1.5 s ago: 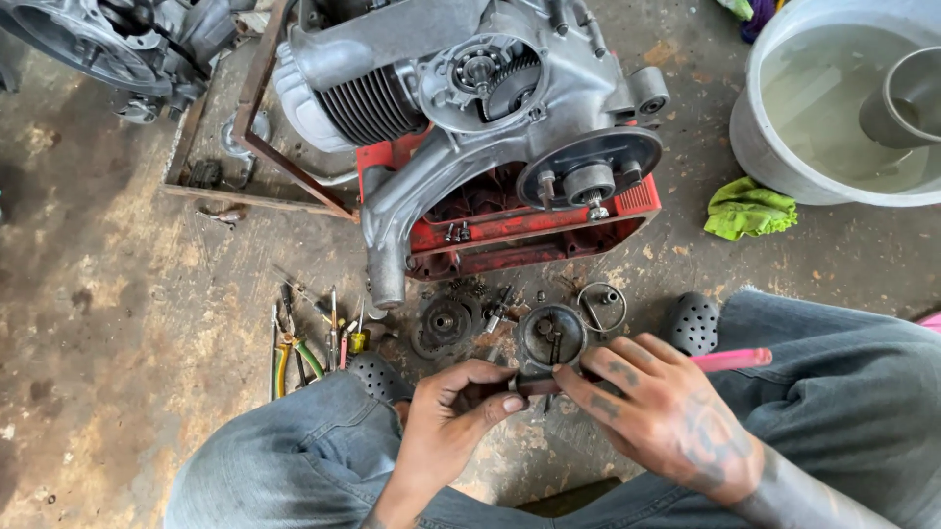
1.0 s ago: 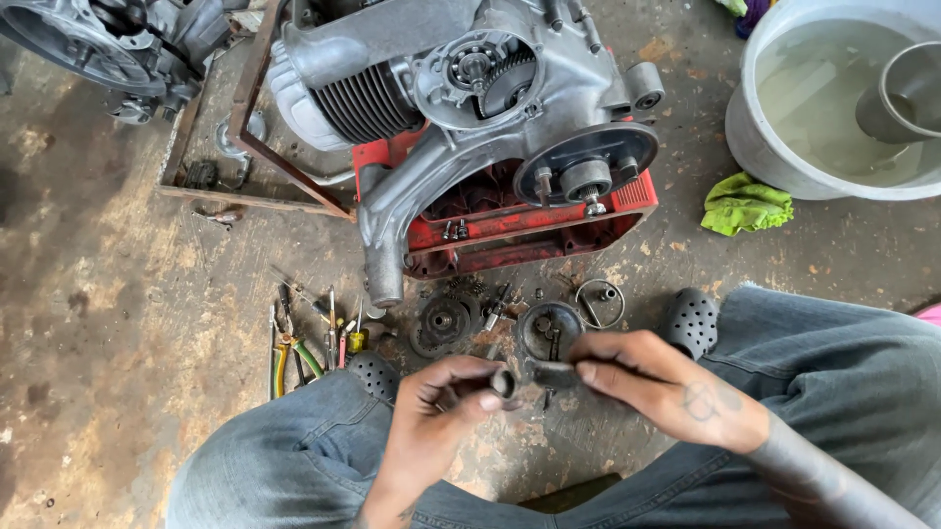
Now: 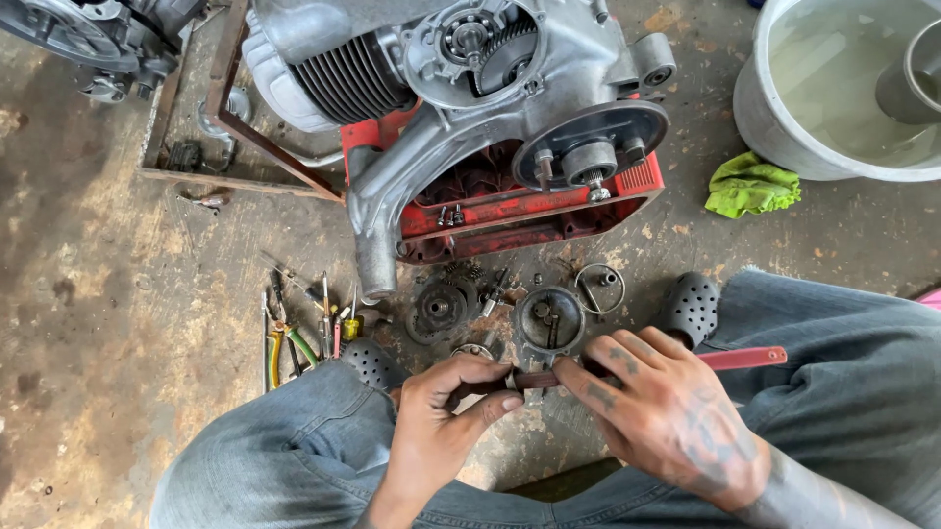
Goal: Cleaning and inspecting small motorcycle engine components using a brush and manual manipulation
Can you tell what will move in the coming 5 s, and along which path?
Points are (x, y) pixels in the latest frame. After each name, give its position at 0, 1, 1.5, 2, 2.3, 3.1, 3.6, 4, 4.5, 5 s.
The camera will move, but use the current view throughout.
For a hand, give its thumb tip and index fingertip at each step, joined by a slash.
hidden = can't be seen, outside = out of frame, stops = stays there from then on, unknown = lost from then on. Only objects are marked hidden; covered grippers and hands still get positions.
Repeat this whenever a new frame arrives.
pink-handled brush: (654, 369) (626, 356) (632, 393) (639, 363) (645, 388) (643, 372) (637, 348) (627, 366) (651, 397) (640, 367)
small metal cup: (513, 381) (510, 393) (505, 395) (501, 392) (509, 390) (508, 382) (493, 377) (504, 386) stops
left hand: (519, 405)/(508, 373) (487, 392)/(509, 383) (505, 419)/(500, 388) (501, 423)/(487, 381) (516, 418)/(502, 381) (512, 410)/(498, 373) (496, 406)/(482, 365) (505, 416)/(497, 370) (517, 405)/(506, 367) (499, 405)/(498, 360)
right hand: (590, 401)/(555, 360) (594, 395)/(569, 369) (599, 413)/(576, 390) (601, 396)/(576, 366) (592, 416)/(554, 373) (597, 428)/(552, 366) (621, 356)/(599, 337) (588, 398)/(570, 368) (589, 415)/(557, 364) (595, 391)/(578, 365)

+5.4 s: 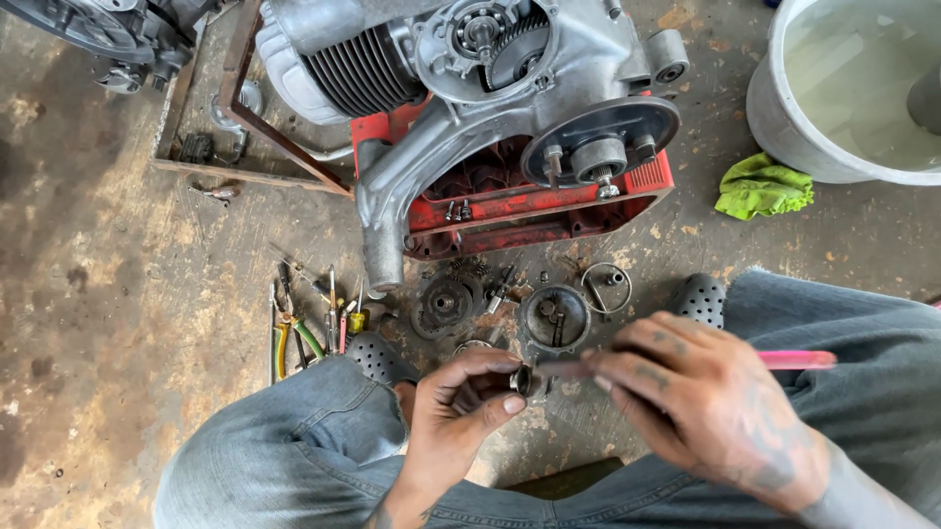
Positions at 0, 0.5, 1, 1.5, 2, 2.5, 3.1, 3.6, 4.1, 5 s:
pink-handled brush: (684, 364) (653, 379) (658, 373) (660, 364) (648, 367) (636, 369) (638, 367) (644, 360) (628, 369) (631, 364)
small metal cup: (522, 381) (523, 384) (518, 384) (517, 383) (522, 391) (543, 414) (537, 413) (535, 406) (527, 394) (522, 386)
left hand: (523, 407)/(515, 367) (527, 414)/(517, 364) (529, 415)/(514, 359) (522, 412)/(505, 352) (514, 414)/(506, 358) (533, 439)/(490, 309) (522, 424)/(477, 308) (519, 419)/(469, 307) (511, 410)/(477, 310) (503, 403)/(481, 310)
right hand: (611, 385)/(596, 364) (600, 413)/(577, 386) (606, 401)/(583, 374) (603, 393)/(585, 362) (598, 387)/(578, 358) (590, 403)/(568, 379) (592, 402)/(568, 377) (595, 392)/(574, 371) (582, 409)/(561, 384) (579, 397)/(563, 372)

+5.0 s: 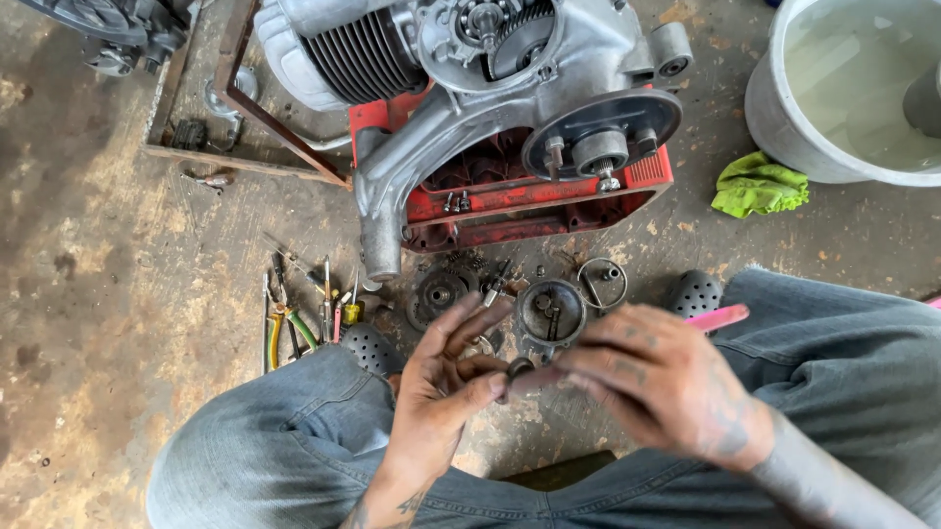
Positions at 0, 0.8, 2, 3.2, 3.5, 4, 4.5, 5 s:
pink-handled brush: (629, 350) (645, 315) (649, 297) (652, 294) (664, 285) (673, 278) stops
small metal cup: (519, 372) (460, 313) hidden hidden hidden hidden hidden hidden
left hand: (500, 388)/(479, 295) (455, 324)/(452, 299) (486, 363)/(482, 361) (480, 355)/(483, 350) (462, 309)/(459, 291) (469, 273)/(467, 259) (495, 280)/(509, 267) (494, 279)/(497, 273)
right hand: (577, 383)/(561, 357) (604, 325)/(602, 309) (605, 309)/(596, 288) (607, 301)/(602, 283) (623, 287)/(621, 268) (637, 284)/(628, 264) (636, 284)/(629, 266) (627, 289)/(626, 269)

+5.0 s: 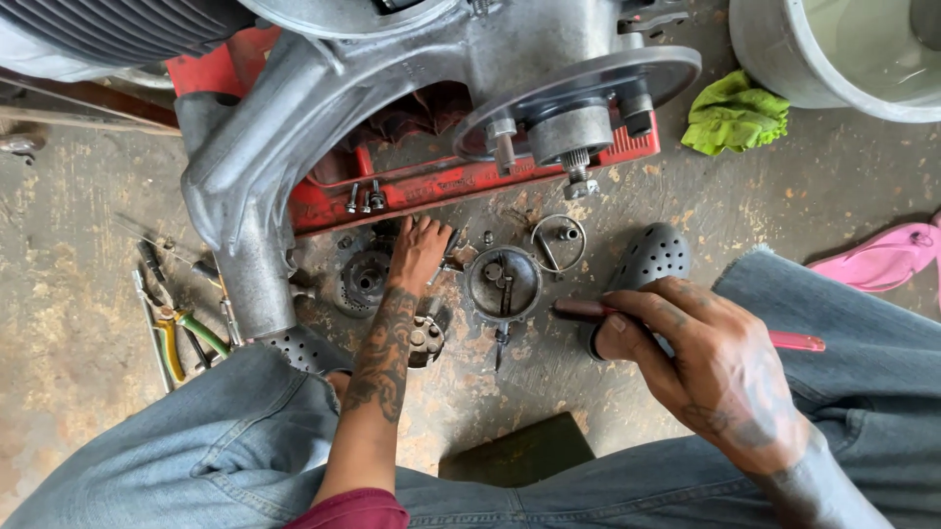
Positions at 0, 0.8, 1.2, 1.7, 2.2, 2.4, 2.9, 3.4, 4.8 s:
pink-handled brush: (684, 326) (775, 449) (767, 516) outside (689, 495) outside outside outside outside
small metal cup: hidden (447, 295) (493, 451) (547, 524) (538, 522) outside (529, 490) (516, 472) (516, 500)
left hand: (439, 241)/(442, 234) (463, 323)/(456, 273) (462, 493)/(483, 394) outside/(541, 484) outside/(528, 494) outside/(529, 507) outside/(521, 467) (517, 511)/(501, 460) outside/(518, 463)
right hand: (618, 330)/(616, 300) (672, 437)/(662, 392) (689, 506)/(676, 481) outside (639, 489)/(642, 469) outside outside outside/(632, 524) outside

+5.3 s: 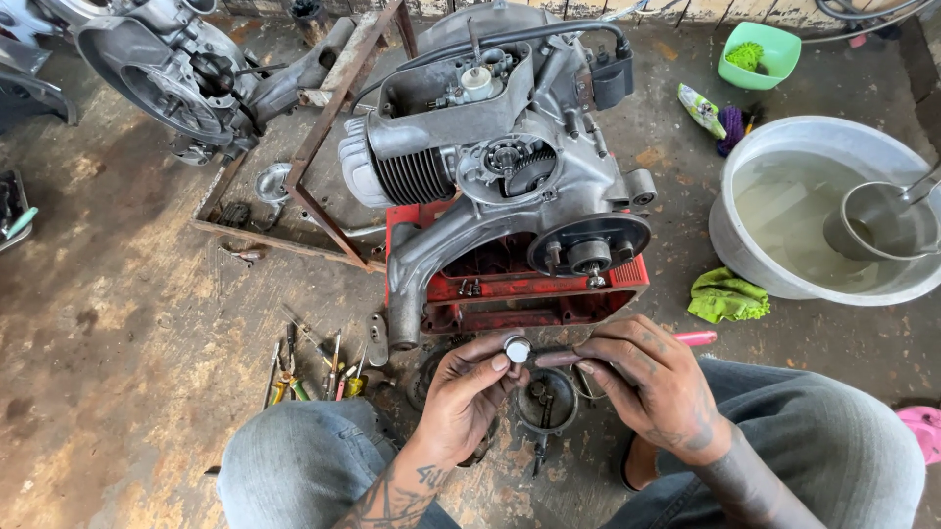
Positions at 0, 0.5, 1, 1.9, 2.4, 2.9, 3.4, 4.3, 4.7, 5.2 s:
pink-handled brush: (625, 348) (620, 355) (623, 361) (622, 365) (638, 361) (630, 361) (634, 366) (632, 349) (600, 375) (617, 385)
small metal cup: (518, 350) (520, 359) (543, 389) (548, 390) (526, 357) (537, 382) (522, 363) (518, 366) (525, 376) (525, 372)
left hand: (500, 362)/(515, 335) (507, 371)/(502, 308) (531, 396)/(512, 310) (538, 399)/(515, 318) (514, 375)/(490, 304) (523, 384)/(510, 316) (516, 382)/(495, 309) (507, 382)/(487, 313) (531, 407)/(517, 344) (530, 400)/(495, 327)
right hand: (587, 370)/(581, 345) (582, 368)/(579, 346) (587, 381)/(577, 358) (582, 383)/(573, 360) (593, 370)/(588, 348) (584, 375)/(579, 355) (585, 376)/(583, 356) (601, 355)/(597, 335) (575, 385)/(566, 366) (578, 396)/(563, 370)

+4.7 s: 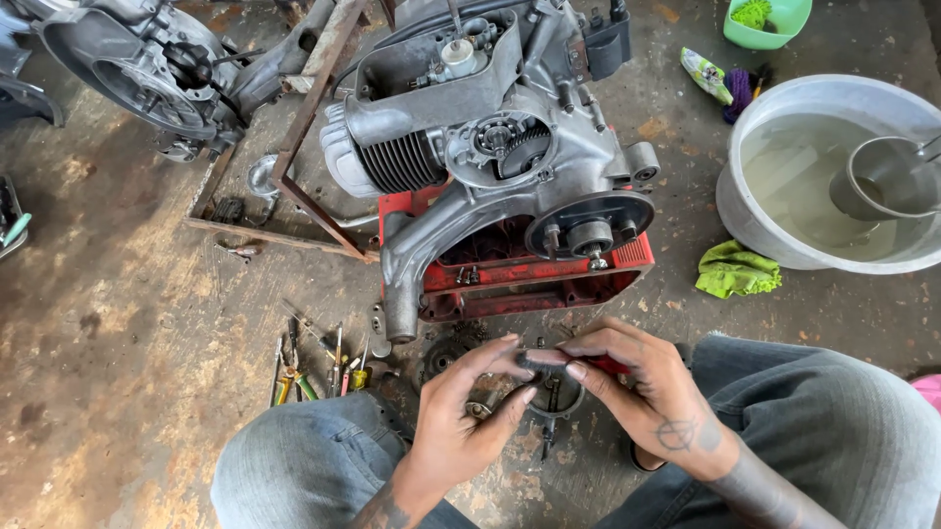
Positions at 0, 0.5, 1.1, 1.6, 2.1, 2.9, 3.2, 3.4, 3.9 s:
pink-handled brush: (600, 363) (618, 373) (635, 353) (626, 369) (634, 363) (622, 382) stops
small metal cup: (522, 367) (522, 364) (525, 360) (521, 357) (521, 355) (546, 381) (541, 378) stops
left hand: (530, 399)/(512, 335) (528, 392)/(488, 319) (519, 377)/(509, 333) (519, 376)/(516, 343) (521, 376)/(518, 342) (541, 405)/(545, 371) (538, 400)/(541, 365) stops
right hand: (575, 374)/(564, 355) (578, 385)/(561, 359) (588, 369)/(570, 346) (578, 378)/(565, 357) (582, 375)/(569, 350) (599, 398)/(603, 391) (594, 390)/(598, 386) (589, 387)/(604, 386) (601, 407)/(606, 393)

